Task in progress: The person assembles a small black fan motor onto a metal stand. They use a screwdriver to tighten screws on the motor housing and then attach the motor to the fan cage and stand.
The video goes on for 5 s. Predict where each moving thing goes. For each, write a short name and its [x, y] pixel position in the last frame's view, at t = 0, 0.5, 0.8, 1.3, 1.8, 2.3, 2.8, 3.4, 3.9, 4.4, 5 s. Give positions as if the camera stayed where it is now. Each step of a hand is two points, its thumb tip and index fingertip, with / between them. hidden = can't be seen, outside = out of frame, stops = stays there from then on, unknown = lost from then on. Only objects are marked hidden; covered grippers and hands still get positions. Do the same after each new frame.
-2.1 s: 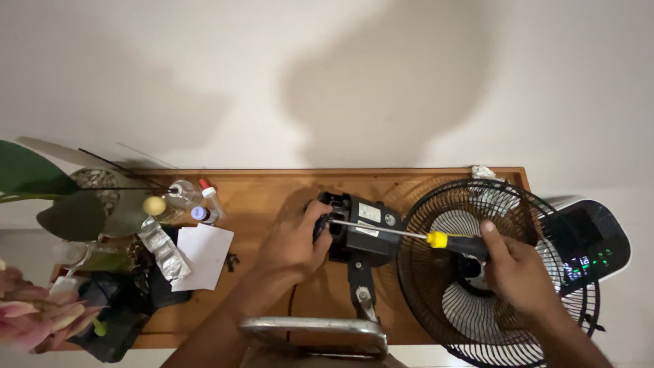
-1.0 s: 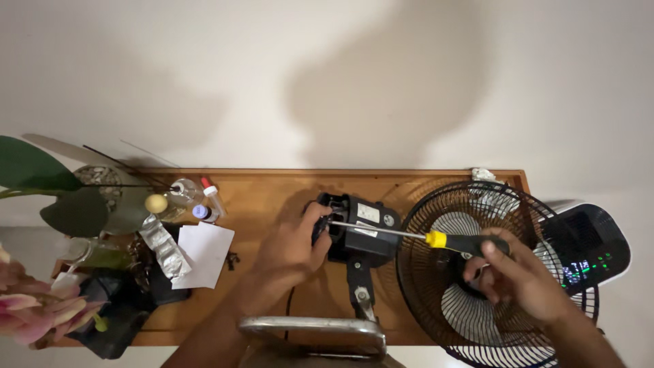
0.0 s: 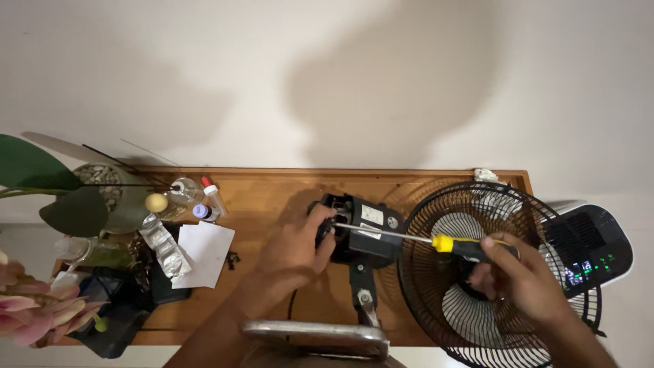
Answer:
yellow and black screwdriver: [442, 243] [438, 237] [438, 235] [509, 244] [462, 247] [455, 252] [451, 251] [438, 246] stops
left hand: [333, 234]/[332, 208] [329, 228]/[329, 194] [327, 230]/[318, 187] [338, 241]/[323, 190] [335, 240]/[329, 208] [331, 225]/[325, 202] [342, 229]/[333, 195] [334, 223]/[321, 186] [324, 209]/[316, 182] [329, 280]/[329, 259] [341, 267]/[340, 242]
right hand: [490, 238]/[478, 257] [488, 235]/[480, 266] [494, 229]/[478, 247] [575, 263]/[541, 260] [472, 281]/[496, 274] [457, 282]/[480, 268] [448, 278]/[470, 262] [360, 263]/[365, 185] [357, 257]/[363, 192] [358, 258]/[363, 195] [355, 262]/[361, 197]

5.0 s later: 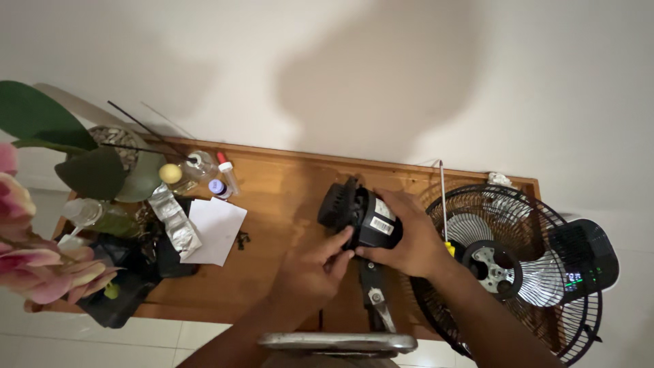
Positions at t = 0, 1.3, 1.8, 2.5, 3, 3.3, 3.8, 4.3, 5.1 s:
left hand: [350, 257]/[351, 232] [328, 256]/[339, 225] [334, 237]/[334, 232] [342, 238]/[342, 233] [340, 243]/[344, 236] [337, 245]/[334, 233] [332, 243]/[331, 233] [331, 244]/[329, 234] [339, 250]/[337, 241]

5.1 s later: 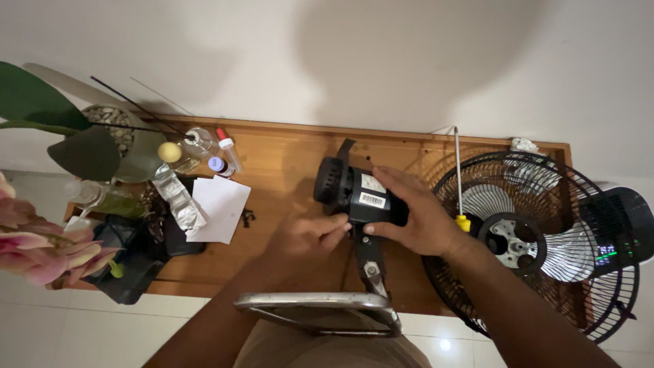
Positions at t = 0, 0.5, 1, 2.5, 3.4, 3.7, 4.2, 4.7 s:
black fan motor with metal stand: [364, 196] [364, 196] [366, 199] [358, 205] [377, 213] [379, 211] [376, 213] [373, 214]
left hand: [347, 228]/[346, 219] [348, 228]/[348, 220] [336, 171]/[329, 146] [337, 206]/[328, 165] [355, 222]/[338, 166] [361, 220]/[334, 163] [358, 215]/[329, 162] [345, 203]/[330, 162]
right hand: [371, 231]/[374, 171] [371, 232]/[373, 171] [371, 233]/[374, 172] [381, 183]/[365, 189] [406, 195]/[380, 195] [409, 195]/[383, 198] [407, 199]/[380, 201] [400, 200]/[371, 206]

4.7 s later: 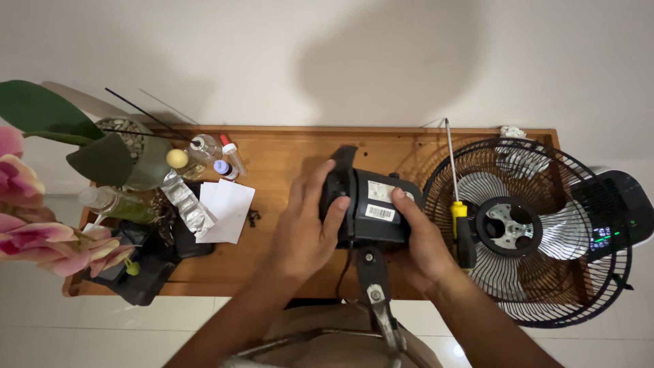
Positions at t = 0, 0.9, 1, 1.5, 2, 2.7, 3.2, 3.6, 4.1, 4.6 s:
black fan motor with metal stand: [373, 209] [376, 208] [377, 208] [382, 222] [379, 246] [377, 270] [384, 269] [389, 258] [387, 228] [381, 223]
left hand: [344, 199]/[328, 161] [350, 205]/[340, 162] [350, 205]/[339, 163] [348, 235]/[328, 169] [311, 265]/[299, 186] [293, 287]/[292, 197] [335, 299]/[309, 204] [340, 282]/[311, 197] [358, 243]/[337, 196] [346, 225]/[376, 211]
right hand: [399, 194]/[372, 203] [409, 192]/[382, 196] [410, 194]/[384, 197] [419, 214]/[409, 186] [423, 240]/[431, 198] [415, 280]/[442, 203] [426, 259]/[429, 209] [434, 242]/[424, 208] [444, 207]/[397, 205] [446, 203]/[381, 203]

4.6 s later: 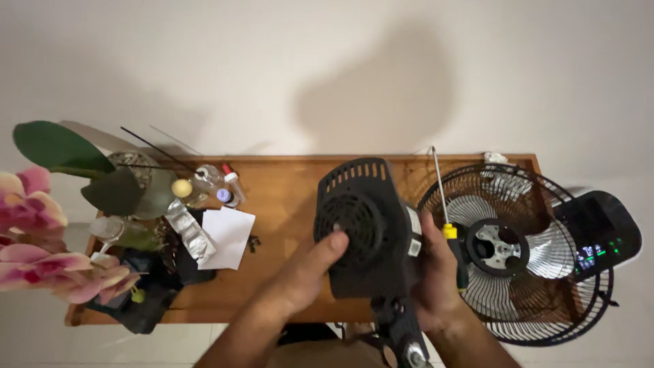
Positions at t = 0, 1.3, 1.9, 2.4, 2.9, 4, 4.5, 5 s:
black fan motor with metal stand: [370, 235] [404, 257] [431, 270] [335, 210] [356, 221] [361, 225] [363, 224] [353, 225]
left hand: [338, 237]/[366, 225] [392, 278]/[363, 221] [399, 247]/[377, 205] [311, 203]/[315, 149] [292, 200]/[334, 196] [334, 216]/[333, 192] [335, 216]/[338, 199] [333, 219]/[337, 201]
right hand: [428, 215]/[370, 217] [460, 241]/[435, 229] [482, 249]/[486, 220] [494, 320]/[465, 250] [388, 263]/[390, 191] [367, 252]/[394, 210] [366, 245]/[384, 204] [358, 254]/[352, 238]

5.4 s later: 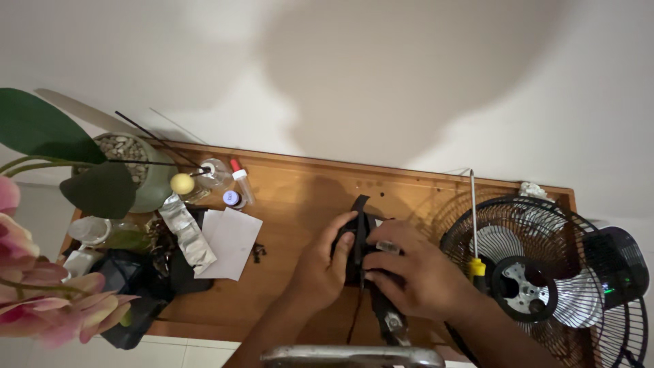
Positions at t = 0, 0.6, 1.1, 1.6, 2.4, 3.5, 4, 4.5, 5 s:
left hand: [351, 235]/[354, 214] [351, 279]/[359, 259] [353, 272]/[361, 261] [357, 272]/[353, 268] [357, 272]/[350, 269] [356, 278]/[361, 245] [354, 248]/[350, 210] [349, 254]/[338, 209] [364, 270]/[294, 193]
right hand: [370, 282]/[368, 267] [371, 274]/[374, 261] [375, 275]/[382, 243] [378, 277]/[389, 226] [382, 277]/[388, 224] [386, 278]/[394, 225] [397, 239]/[409, 223] [399, 247]/[415, 221] [425, 254]/[423, 213]

